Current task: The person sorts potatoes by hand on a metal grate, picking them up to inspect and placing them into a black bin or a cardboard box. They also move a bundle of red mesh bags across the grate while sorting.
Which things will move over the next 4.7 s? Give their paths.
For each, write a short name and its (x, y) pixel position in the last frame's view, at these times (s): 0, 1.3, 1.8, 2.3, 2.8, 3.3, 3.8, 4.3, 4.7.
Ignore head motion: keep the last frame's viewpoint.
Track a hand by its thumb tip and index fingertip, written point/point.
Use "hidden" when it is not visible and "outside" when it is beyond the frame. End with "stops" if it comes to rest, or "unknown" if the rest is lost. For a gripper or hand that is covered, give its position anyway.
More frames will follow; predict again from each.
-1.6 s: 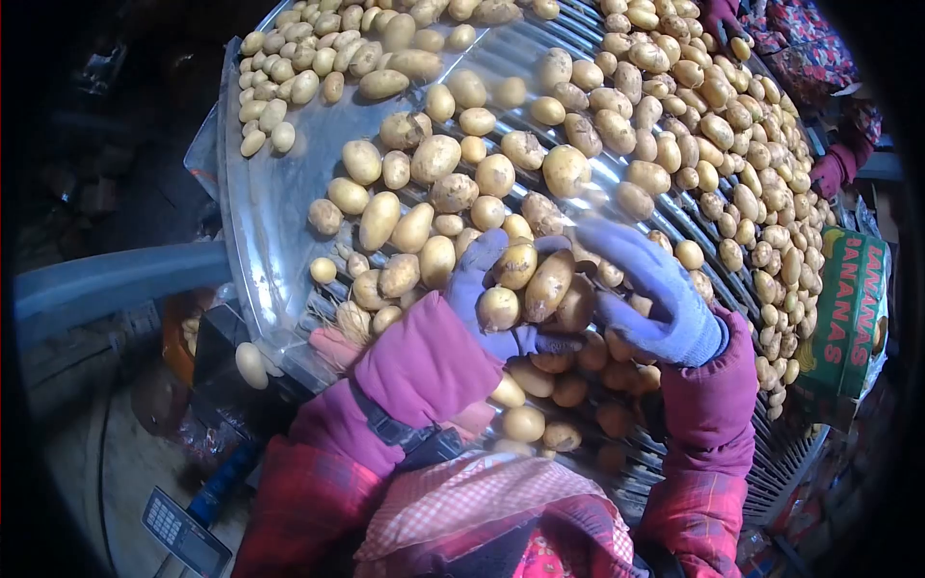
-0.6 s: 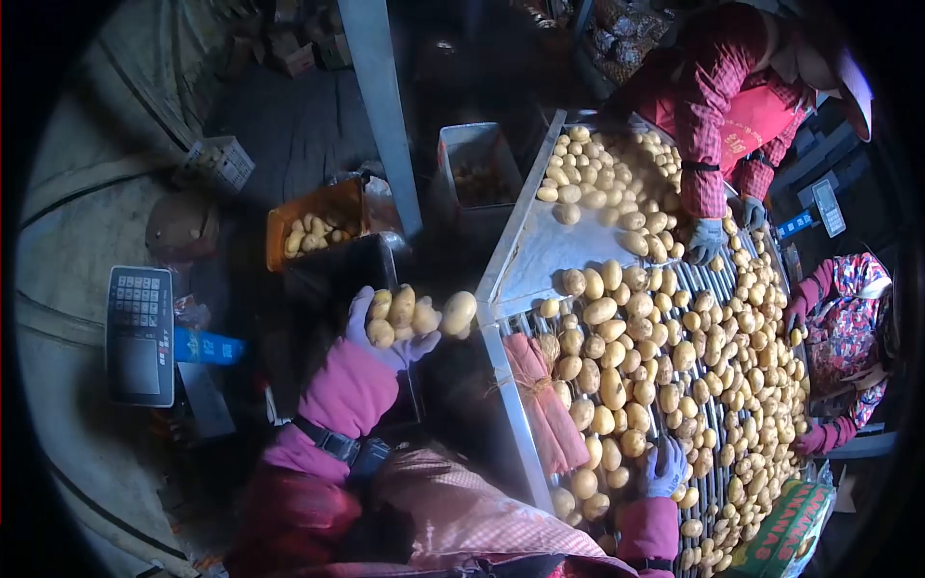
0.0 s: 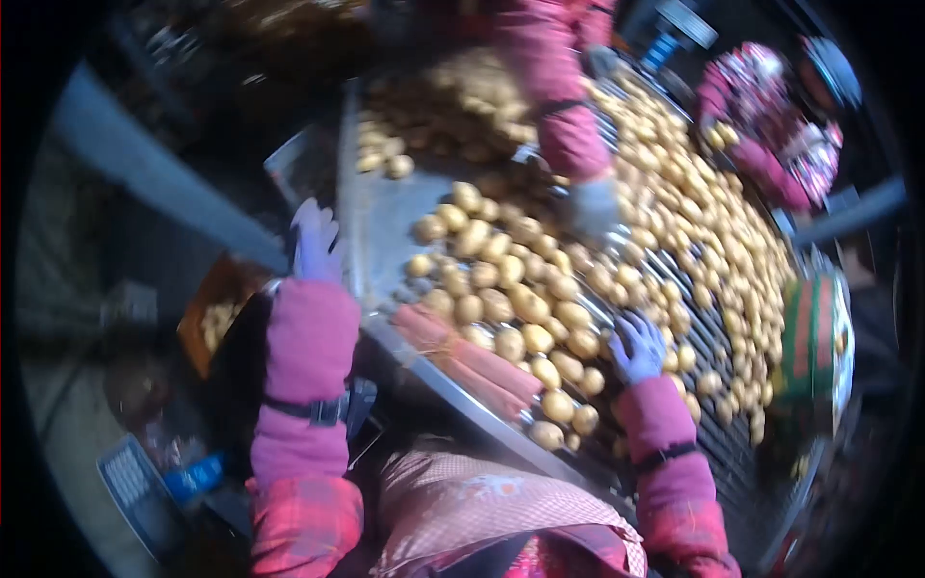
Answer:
greenish oblong potato: hidden hidden hidden hidden (747, 332) (712, 337) (666, 322) stops
left hand: (308, 211)/(312, 203) (610, 358)/(629, 317) (566, 289)/(584, 252) (568, 289)/(588, 251) (565, 289)/(586, 249) (571, 288)/(590, 250) (567, 287)/(585, 250) (564, 288)/(583, 249) (559, 286)/(578, 247)
right hand: (612, 339)/(620, 320) (664, 356)/(688, 337) (704, 306)/(714, 294) (739, 294)/(750, 284) (687, 292)/(697, 265) (721, 320)/(721, 311) (762, 367)/(771, 367) (728, 358)/(740, 342) (760, 424)/(757, 429)

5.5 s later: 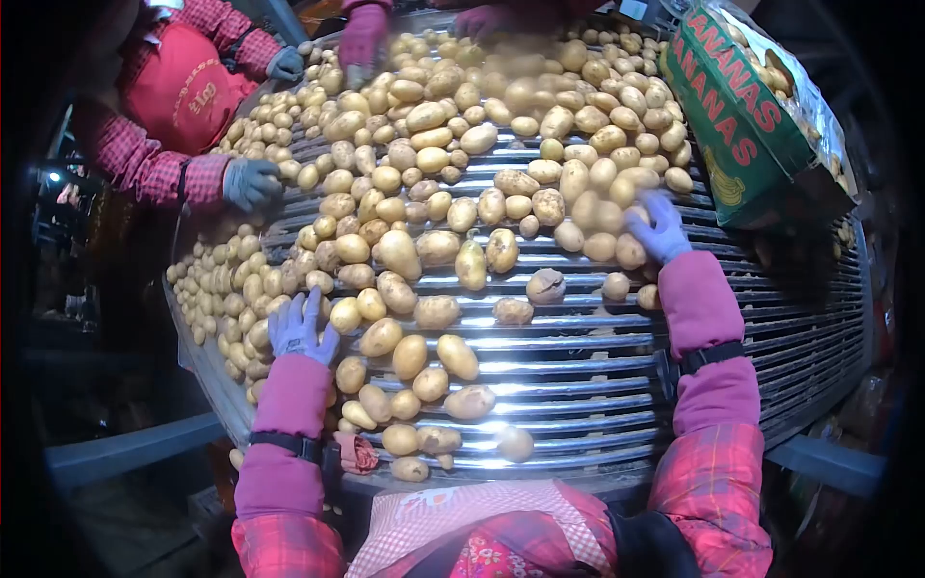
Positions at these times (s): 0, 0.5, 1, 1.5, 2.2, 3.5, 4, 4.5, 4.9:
cracked brownish potato: (545, 286) (545, 286) (545, 286) (513, 285) (423, 415) (410, 418) (407, 422) (402, 421) (404, 415)
greenish oblong potato: (471, 266) (471, 266) (471, 266) (471, 266) (457, 252) (374, 396) (371, 397) stops
left hand: (331, 330)/(315, 287) (332, 330)/(316, 288) (331, 330)/(316, 288) (385, 389)/(406, 361) (389, 407)/(411, 390) (348, 396)/(393, 364) (348, 390)/(393, 367) (357, 388)/(393, 364) (337, 393)/(383, 362)
right hand: (627, 219)/(639, 190) (555, 365)/(548, 327) (571, 372)/(570, 338) (508, 308)/(502, 274) (442, 271)/(462, 231) (633, 171)/(654, 158) (612, 168)/(620, 154) (551, 160)/(574, 124) (510, 265)/(508, 229)

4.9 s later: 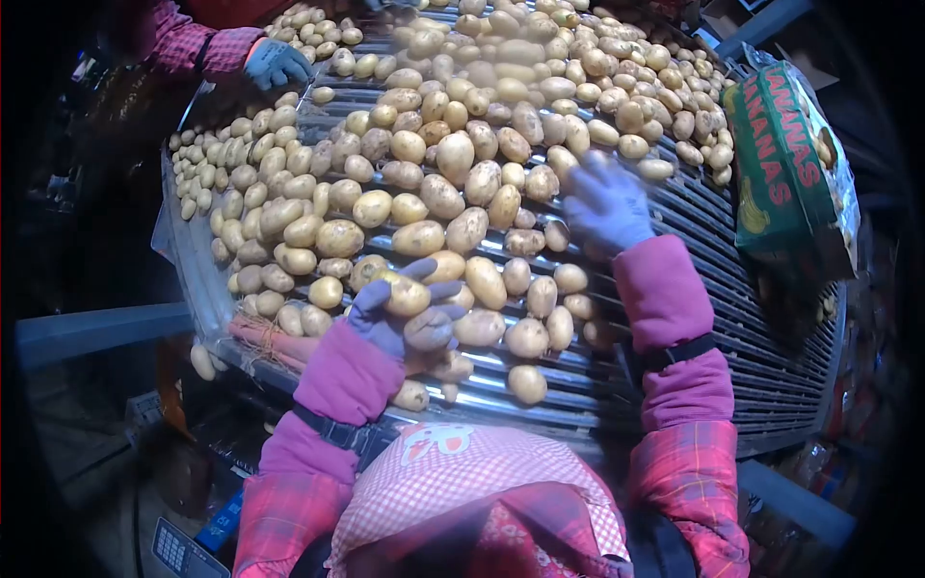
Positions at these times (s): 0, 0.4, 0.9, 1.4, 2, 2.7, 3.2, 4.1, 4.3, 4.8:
bundle of red mesh bags: (280, 344) (280, 344) (280, 344) (280, 344) (280, 344) (280, 344) (280, 344) (402, 237) (635, 270) (513, 311)
cracked brownish potato: (429, 329) (425, 329) (322, 346) (296, 336) (282, 334) (208, 446) hidden hidden hidden hidden
greenish oblong potato: (400, 293) (392, 295) (284, 325) (264, 317) (256, 316) (190, 438) hidden hidden hidden hidden
left hand: (379, 281)/(432, 262) (367, 287)/(421, 260) (250, 319)/(301, 290) (234, 317)/(278, 284) (227, 319)/(267, 282) (172, 441)/(187, 409) (137, 295)/(154, 279) (330, 249)/(347, 231) (367, 334)/(369, 292) (361, 382)/(360, 352)
right hand: (572, 207)/(578, 175) (526, 367)/(534, 318) (482, 389)/(499, 331) (396, 329)/(396, 269) (369, 252)/(365, 211) (313, 252)/(304, 218) (306, 255)/(299, 222) (415, 316)/(450, 217) (626, 290)/(657, 243) (521, 347)/(552, 298)

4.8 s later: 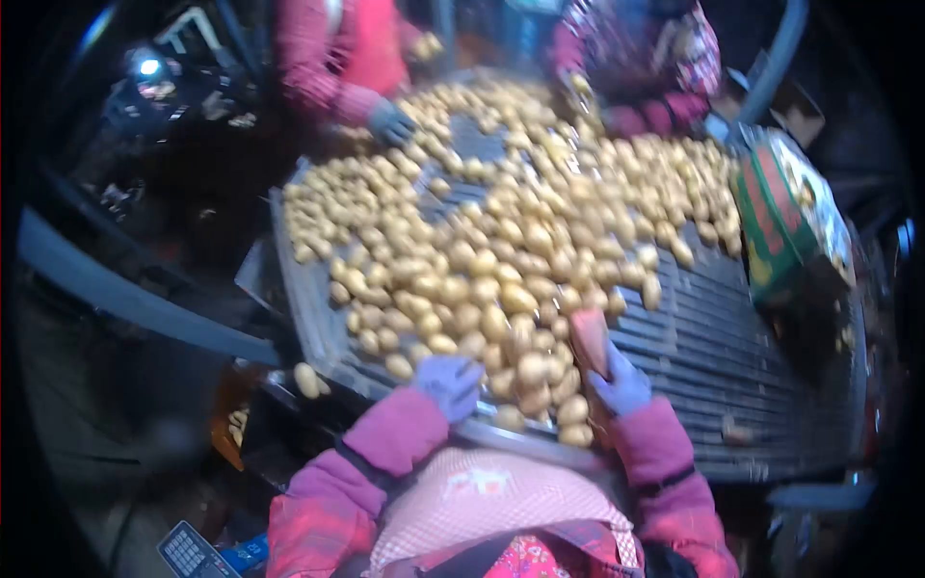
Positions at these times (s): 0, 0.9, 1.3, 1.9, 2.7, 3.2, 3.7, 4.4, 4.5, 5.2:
bundle of red mesh bags: (590, 351) (653, 323) (659, 323) (649, 330) (641, 329) (645, 326) (629, 332) (626, 328) (628, 326) (633, 320)
left hand: (478, 396)/(481, 372) (426, 384)/(429, 378) (424, 388)/(432, 375) (429, 384)/(432, 375) (426, 386)/(434, 373) (424, 389)/(433, 377) (427, 388)/(435, 377) (430, 385)/(430, 380) (429, 381)/(427, 376) (419, 374)/(414, 355)
right hand: (598, 374)/(618, 337) (658, 292)/(666, 303) (668, 293)/(671, 304) (660, 303)/(656, 312) (653, 302)/(656, 311) (654, 304)/(656, 311) (640, 309)/(641, 312) (638, 308)/(643, 309) (639, 307)/(643, 310) (527, 282)/(530, 248)

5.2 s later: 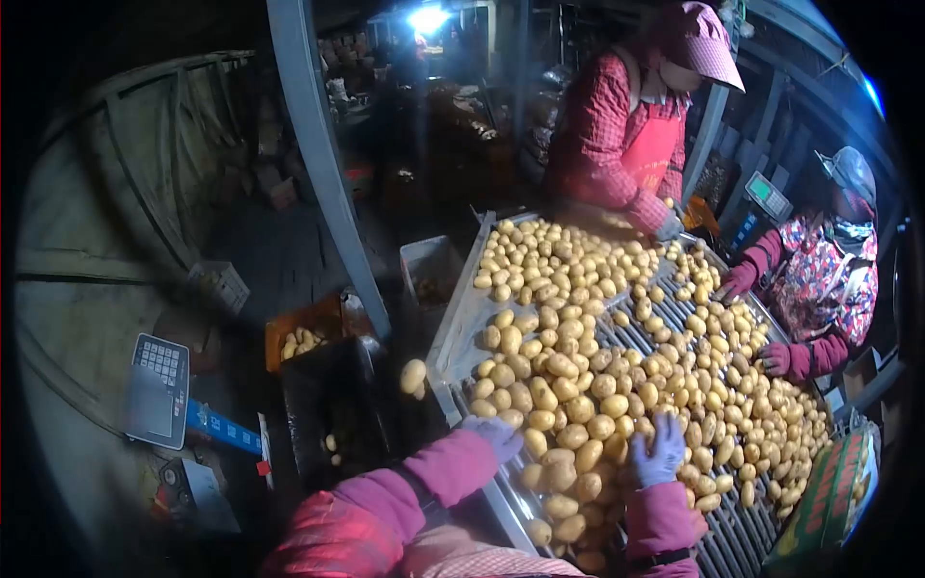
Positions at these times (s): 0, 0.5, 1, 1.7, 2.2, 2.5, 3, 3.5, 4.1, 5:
large speckled potato: hidden (576, 401) (576, 401) (576, 401) (576, 401) (576, 401) (577, 409) (571, 424) (589, 414) (563, 408)
large yellow potato: hidden hidden hidden hidden (616, 447) (616, 447) (616, 447) (616, 447) (639, 448) (585, 411)
left hand: (509, 448)/(518, 432) (551, 413)/(551, 399) (534, 385)/(542, 371) (562, 446)/(580, 415) (539, 500)/(555, 467) (564, 425)/(576, 389) (574, 427)/(577, 394) (568, 442)/(576, 412) (595, 428)/(595, 407) (565, 401)/(594, 400)
right hand: (640, 442)/(662, 419) (613, 442)/(628, 417) (617, 438)/(632, 416) (618, 437)/(632, 416) (596, 490)/(599, 464) (580, 515)/(582, 490) (632, 503)/(630, 482) (612, 511)/(610, 489) (665, 421)/(683, 401) (613, 447)/(623, 420)

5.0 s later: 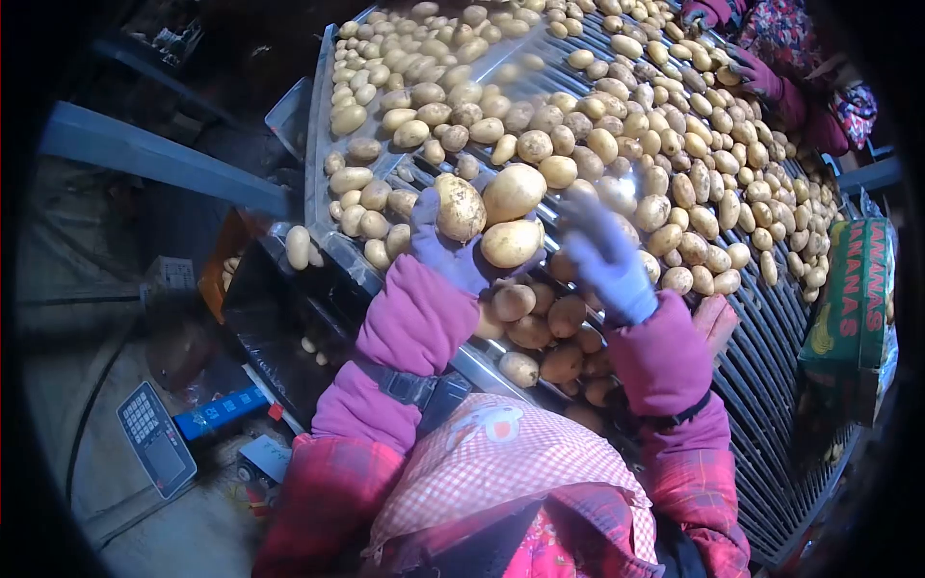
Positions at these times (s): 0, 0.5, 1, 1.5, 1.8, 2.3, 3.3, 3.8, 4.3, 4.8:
large speckled potato: (458, 208) (430, 220) (300, 284) (226, 343) hidden hidden hidden hidden hidden hidden
large yellow potato: (513, 192) (509, 203) (399, 274) (267, 314) hidden hidden hidden hidden hidden hidden
oval yellow potato: (512, 243) (558, 231) (467, 211) (473, 227) hidden hidden hidden hidden hidden hidden
oblong yellow potato: hidden hidden hidden hidden hidden (422, 201) (417, 208) (414, 211) (233, 299) hidden
large yellow potato: hidden hidden hidden hidden hidden (490, 223) (490, 223) (461, 204) (234, 265) hidden
left hand: (452, 198)/(505, 179) (394, 194)/(464, 166) (273, 279)/(316, 242) (203, 346)/(223, 319) (184, 266)/(209, 255) (455, 333)/(473, 284) (449, 200)/(445, 158) (376, 190)/(419, 172) (220, 268)/(243, 243) (301, 187)/(306, 171)
right hand: (566, 240)/(568, 193) (575, 223)/(540, 212) (473, 192)/(454, 198) (466, 237)/(481, 205) (455, 266)/(458, 224) (645, 325)/(663, 300) (557, 237)/(580, 197) (473, 192)/(493, 162) (577, 202)/(579, 187) (601, 215)/(622, 186)

